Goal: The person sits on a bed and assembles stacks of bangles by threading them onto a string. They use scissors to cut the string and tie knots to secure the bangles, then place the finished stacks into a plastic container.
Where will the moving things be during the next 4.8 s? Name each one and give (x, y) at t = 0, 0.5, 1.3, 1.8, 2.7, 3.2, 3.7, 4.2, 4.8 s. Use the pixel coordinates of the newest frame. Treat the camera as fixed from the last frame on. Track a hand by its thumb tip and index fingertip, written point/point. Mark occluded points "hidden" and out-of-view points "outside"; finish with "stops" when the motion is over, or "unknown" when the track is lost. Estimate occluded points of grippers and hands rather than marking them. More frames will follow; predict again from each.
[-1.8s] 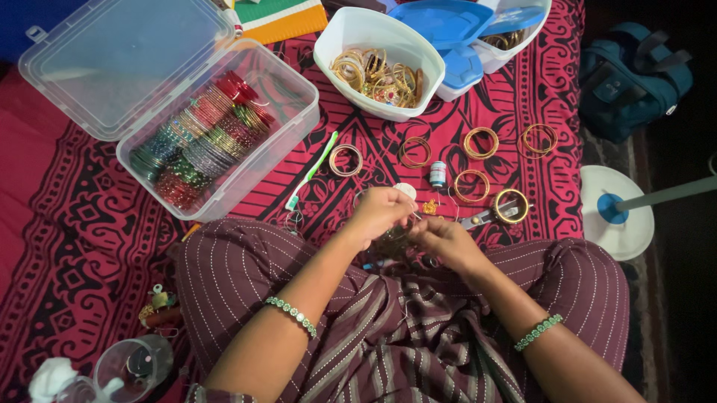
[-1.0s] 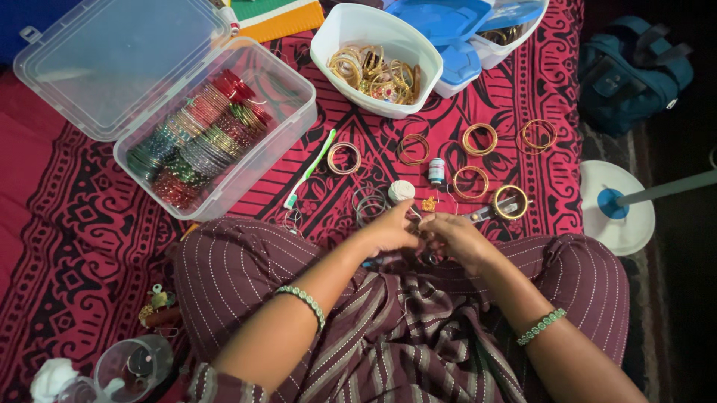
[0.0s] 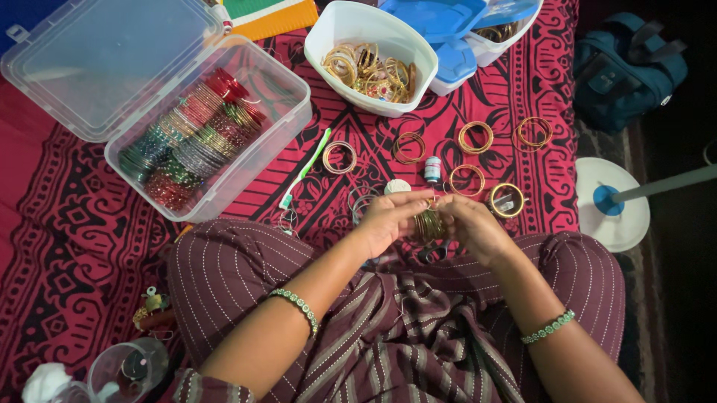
stack of olive-green bangles: (428, 225) (422, 227) (422, 225) (425, 237) (415, 230) (419, 236) (423, 240) (416, 240) (417, 233)
left hand: (421, 205)/(430, 195) (429, 217)/(437, 200) (427, 220)/(431, 210) (421, 229)/(419, 221) (424, 194)/(420, 183) (428, 222)/(426, 216) (424, 227)/(421, 222) (418, 223)/(417, 218) (426, 220)/(424, 215)
right hand: (445, 203)/(443, 210) (447, 206)/(440, 211) (441, 211)/(434, 216) (433, 218)/(426, 223) (433, 221)/(432, 230) (435, 222)/(431, 229) (434, 221)/(432, 228) (432, 228)/(434, 223) (433, 216)/(430, 222)

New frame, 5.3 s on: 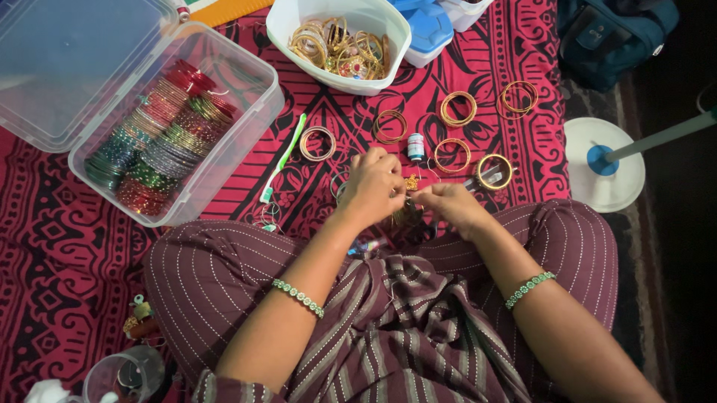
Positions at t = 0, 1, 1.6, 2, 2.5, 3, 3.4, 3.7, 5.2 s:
stack of olive-green bangles: (404, 213) (411, 199) (423, 197) (425, 197) (415, 210) (432, 199) (433, 206) (393, 146) (193, 17)
left hand: (401, 195)/(398, 195) (403, 175)/(405, 178) (422, 176)/(433, 172) (386, 146)/(448, 150) (428, 215)/(412, 155) (430, 237)/(444, 159) (434, 231)/(447, 186) (400, 177)/(394, 113) (134, 14)/outside
right hand: (418, 198)/(419, 204) (405, 218)/(411, 169) (421, 218)/(403, 183) (414, 232)/(405, 196) (391, 249)/(401, 183) (420, 220)/(406, 178) (421, 229)/(415, 210) (385, 174)/(373, 136) (203, 25)/(218, 36)

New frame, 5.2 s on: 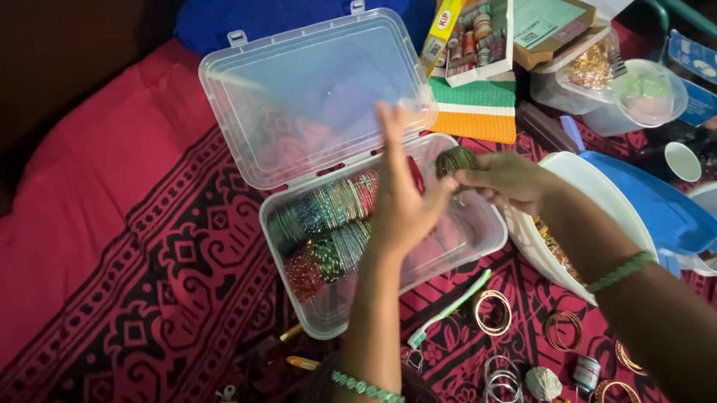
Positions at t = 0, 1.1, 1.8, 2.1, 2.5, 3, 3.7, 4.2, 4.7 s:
stack of olive-green bangles: (456, 167) (428, 169) (425, 178) stops
bunch of thin silver bangles: (503, 380) (503, 380) (503, 380) (503, 380) (503, 380) (503, 380) outside (505, 379) (513, 356)
bunch of rose-gold bangles: (492, 312) (492, 312) (492, 312) (492, 312) (492, 312) (487, 300) (475, 308) stops
left hand: (455, 175)/(379, 107) (376, 159)/(354, 125) (382, 163)/(371, 136) (511, 207)/(517, 207) (466, 315)/(455, 306) (472, 325)/(476, 303) outside (497, 397)/(488, 389) (522, 331)/(519, 332)
right hand: (456, 175)/(459, 186) (432, 183)/(431, 189) (503, 236)/(502, 216) outside outside outside outside outside outside

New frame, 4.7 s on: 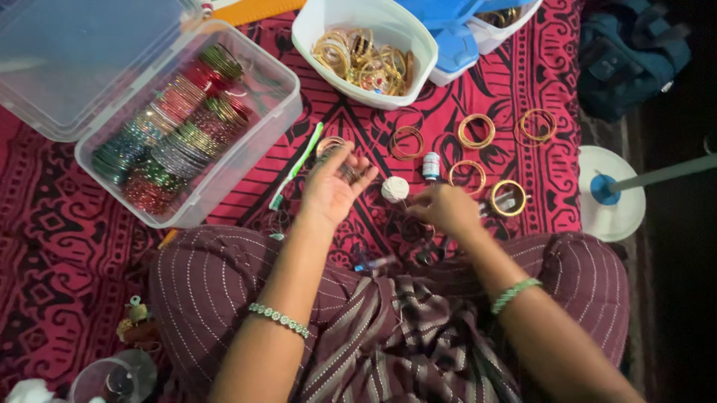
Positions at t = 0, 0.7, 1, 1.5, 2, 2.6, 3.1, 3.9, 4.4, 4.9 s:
bunch of thin silver bangles: (348, 170) (398, 168) (376, 159) (349, 149) (351, 138) (341, 131) (337, 130) (336, 139) (348, 141) (356, 139)
ball of white string: (394, 189) (408, 207) (403, 206) (400, 200) (399, 206) stops
large black-handled scissors: (431, 237) (431, 237) (431, 237) (431, 237) (431, 237) (459, 212) (462, 230) (457, 257) (474, 265) (495, 274)
thick gold bangle: (507, 198) (507, 198) (507, 198) (507, 198) (507, 198) (507, 198) (503, 180) (504, 190) stops
tangle of yellow thread: (446, 215) (446, 215) hidden hidden hidden hidden (453, 219) (465, 259) (483, 268) (477, 287)
left hand: (344, 147)/(345, 150) (408, 189)/(417, 151) (395, 166)/(391, 161) (373, 155)/(367, 158) (366, 148)/(366, 145) (359, 139)/(359, 140) (353, 139)/(353, 141) (355, 147)/(356, 149) (364, 148)/(364, 145) (374, 145)/(379, 140)
right hand: (411, 214)/(416, 207) (413, 176)/(407, 182) (420, 220)/(425, 226) (435, 212)/(439, 216) (414, 227)/(415, 223) (430, 223)/(433, 215) (463, 229)/(475, 208) (505, 265)/(489, 255) (524, 288)/(471, 253) (599, 340)/(486, 333)

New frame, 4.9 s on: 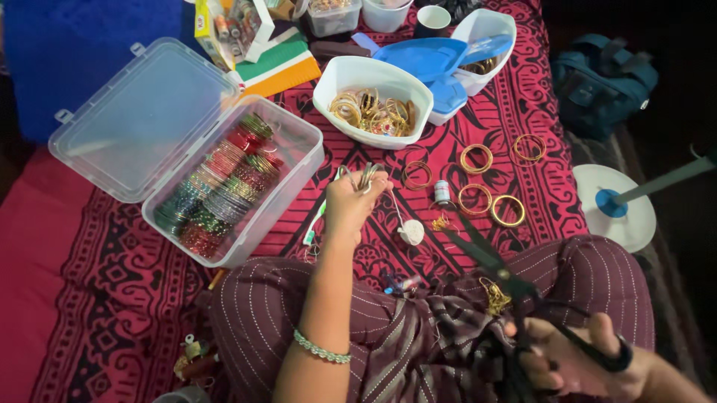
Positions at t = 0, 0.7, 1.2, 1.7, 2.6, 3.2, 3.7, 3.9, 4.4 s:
bunch of thin silver bangles: (366, 177) (375, 179) (361, 181) (404, 217) (428, 215) (434, 222) (436, 224) (437, 227) (436, 217)
large black-handled scissors: (506, 278) (445, 258) (466, 331) (460, 331) stops
left hand: (383, 181)/(386, 177) (391, 181)/(391, 179) (368, 180)/(374, 177) (415, 217)/(422, 210) (418, 242)/(444, 206) (424, 225)/(423, 215) (417, 213)/(417, 212) (419, 216)/(420, 220) (421, 216)/(420, 219)
right hand: (610, 323)/(510, 338) (470, 278)/(451, 295) (512, 354)/(491, 311) (428, 232)/(417, 202) (438, 218)/(433, 223) (437, 219)/(433, 227) (445, 222)/(443, 229) (448, 221)/(445, 230) (456, 212)/(448, 211)

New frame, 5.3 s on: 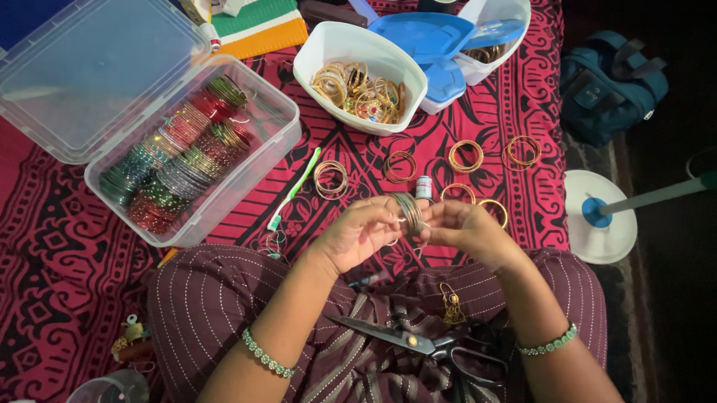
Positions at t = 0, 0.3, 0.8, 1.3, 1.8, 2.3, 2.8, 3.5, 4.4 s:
bunch of thin silver bangles: (408, 214) (404, 215) hidden hidden hidden (393, 235) (395, 233) (401, 241) (396, 225)
left hand: (388, 217)/(395, 220) (396, 220)/(389, 224) (404, 243)/(403, 238) (402, 224)/(401, 219) (411, 230)/(408, 227) (403, 214)/(402, 210) (394, 223)/(388, 212) (410, 234)/(406, 229) (406, 221)/(401, 217)
right hand: (429, 232)/(423, 221) (437, 214)/(431, 223) (410, 231)/(405, 234) (413, 231)/(407, 237) (415, 227)/(418, 239) (412, 243)/(408, 245) (417, 224)/(416, 235) (421, 225)/(420, 221) (426, 212)/(419, 216)

